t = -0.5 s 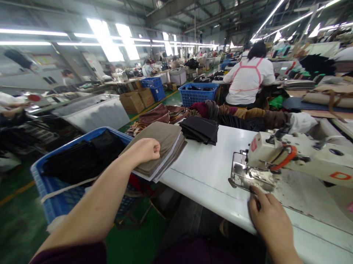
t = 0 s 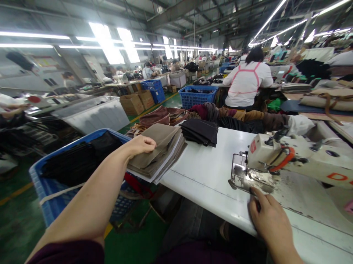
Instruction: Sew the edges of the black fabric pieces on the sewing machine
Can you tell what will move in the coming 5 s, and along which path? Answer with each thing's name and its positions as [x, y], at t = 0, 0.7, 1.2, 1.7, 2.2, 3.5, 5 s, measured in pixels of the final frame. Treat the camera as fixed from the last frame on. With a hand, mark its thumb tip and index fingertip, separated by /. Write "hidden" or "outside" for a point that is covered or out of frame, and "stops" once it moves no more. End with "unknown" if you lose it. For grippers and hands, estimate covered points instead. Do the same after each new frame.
olive and black fabric piece: [156, 144] [162, 147] [208, 185] [215, 187] [218, 189] [215, 183] [223, 176]
left hand: [153, 148]/[154, 147] [172, 150]/[173, 151] [188, 181]/[200, 180] [195, 183]/[191, 189] [218, 178]/[221, 170] [225, 176]/[222, 174] [241, 185]/[251, 181]
right hand: [253, 198]/[253, 187] [229, 192]/[229, 177] [234, 199]/[223, 193] [235, 201]/[237, 211] [234, 202]/[237, 211] [238, 203]/[236, 190] [252, 197]/[250, 185]

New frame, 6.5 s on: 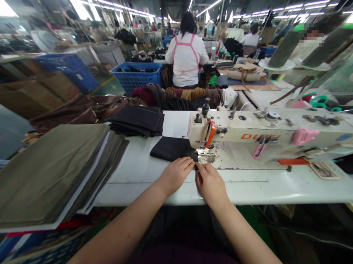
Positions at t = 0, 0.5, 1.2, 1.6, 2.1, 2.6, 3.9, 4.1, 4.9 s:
olive and black fabric piece: [174, 150] [174, 143] [174, 139] [173, 141] [172, 169] stops
left hand: [189, 170]/[195, 164] [188, 160]/[194, 153] [190, 152]/[195, 150] [175, 146]/[182, 139] [170, 161]/[167, 163] [165, 171]/[163, 156] [190, 173]/[199, 163] [193, 172]/[199, 161] [192, 166]/[198, 158]
right hand: [199, 172]/[196, 162] [199, 170]/[197, 156] [201, 170]/[198, 157] [201, 170]/[199, 158] [204, 166]/[202, 160] [195, 172]/[196, 173] [195, 178]/[199, 175] [196, 178]/[199, 174] [198, 174]/[200, 173]

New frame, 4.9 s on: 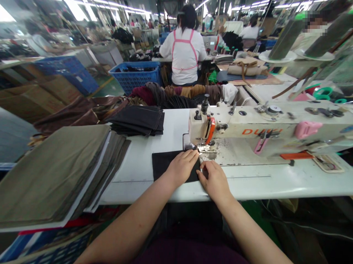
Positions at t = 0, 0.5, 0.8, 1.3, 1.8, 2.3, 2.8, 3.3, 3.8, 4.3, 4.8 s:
olive and black fabric piece: [176, 166] [176, 166] [176, 166] [176, 157] [176, 146] [177, 141] [176, 143] [175, 145] [153, 125] [134, 117] [132, 118]
olive and black fabric piece: [52, 170] [52, 170] [52, 170] [52, 170] [52, 170] [52, 170] [52, 170] [52, 170] [52, 170] [52, 170] [59, 165]
left hand: [194, 163]/[200, 155] [194, 162]/[199, 154] [192, 162]/[199, 154] [191, 174]/[198, 166] [188, 160]/[196, 154] [189, 154]/[196, 149] unknown
right hand: [200, 171]/[202, 170] [199, 171]/[198, 160] [200, 170]/[198, 160] [200, 166]/[199, 156] [201, 167]/[200, 156] [202, 167]/[200, 157] stops

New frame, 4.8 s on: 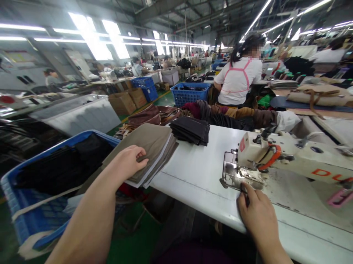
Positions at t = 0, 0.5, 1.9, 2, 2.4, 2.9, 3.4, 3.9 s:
olive and black fabric piece: [142, 147] [142, 148] [143, 148] [143, 148] [141, 143] [143, 135] [199, 186] [209, 185]
left hand: [146, 159]/[144, 157] [143, 154]/[142, 156] [145, 153]/[145, 153] [144, 151]/[144, 152] [139, 142]/[138, 143] [144, 140]/[144, 142] [195, 183]/[202, 181] [186, 193]/[191, 193]
right hand: [242, 193]/[244, 183] [242, 194]/[243, 184] [243, 194]/[243, 184] [242, 194]/[243, 184] [242, 194]/[243, 184] [230, 192]/[231, 178] [219, 200]/[214, 196] [233, 207]/[229, 206]

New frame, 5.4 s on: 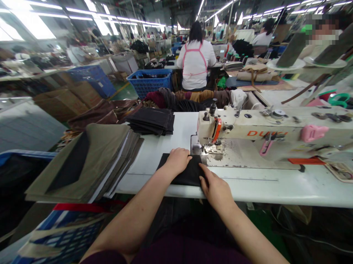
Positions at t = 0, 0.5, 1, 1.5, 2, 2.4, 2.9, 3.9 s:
olive and black fabric piece: [180, 169] [180, 169] [178, 169] [181, 163] [183, 160] [182, 159] [182, 158] [183, 144]
left hand: [191, 157]/[188, 158] [191, 157]/[188, 157] [194, 167]/[201, 162] [197, 166]/[205, 159] [199, 162]/[205, 157] stops
right hand: [203, 178]/[201, 165] [203, 176]/[200, 165] [203, 176]/[201, 164] [206, 173]/[204, 163] [206, 169]/[206, 160] [206, 170]/[206, 161] [207, 170]/[206, 162] [208, 167]/[206, 157]

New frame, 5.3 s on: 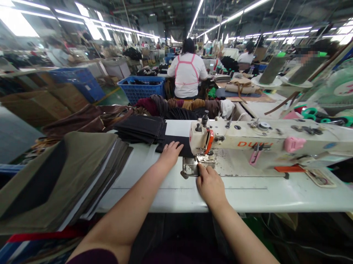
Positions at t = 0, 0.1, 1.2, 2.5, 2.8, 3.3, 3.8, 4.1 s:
olive and black fabric piece: [176, 146] [175, 149] [179, 180] [177, 179] [176, 179] [176, 176] stops
left hand: [176, 151]/[183, 146] [174, 154]/[180, 148] [174, 181]/[168, 162] [193, 180]/[200, 170] [195, 179]/[199, 170] [194, 176]/[200, 166] stops
right hand: [202, 175]/[200, 164] [202, 175]/[200, 164] [198, 182]/[202, 188] [197, 187]/[203, 186] [197, 184]/[204, 184] [198, 182]/[204, 182] [197, 180]/[203, 182] [198, 180]/[199, 170]

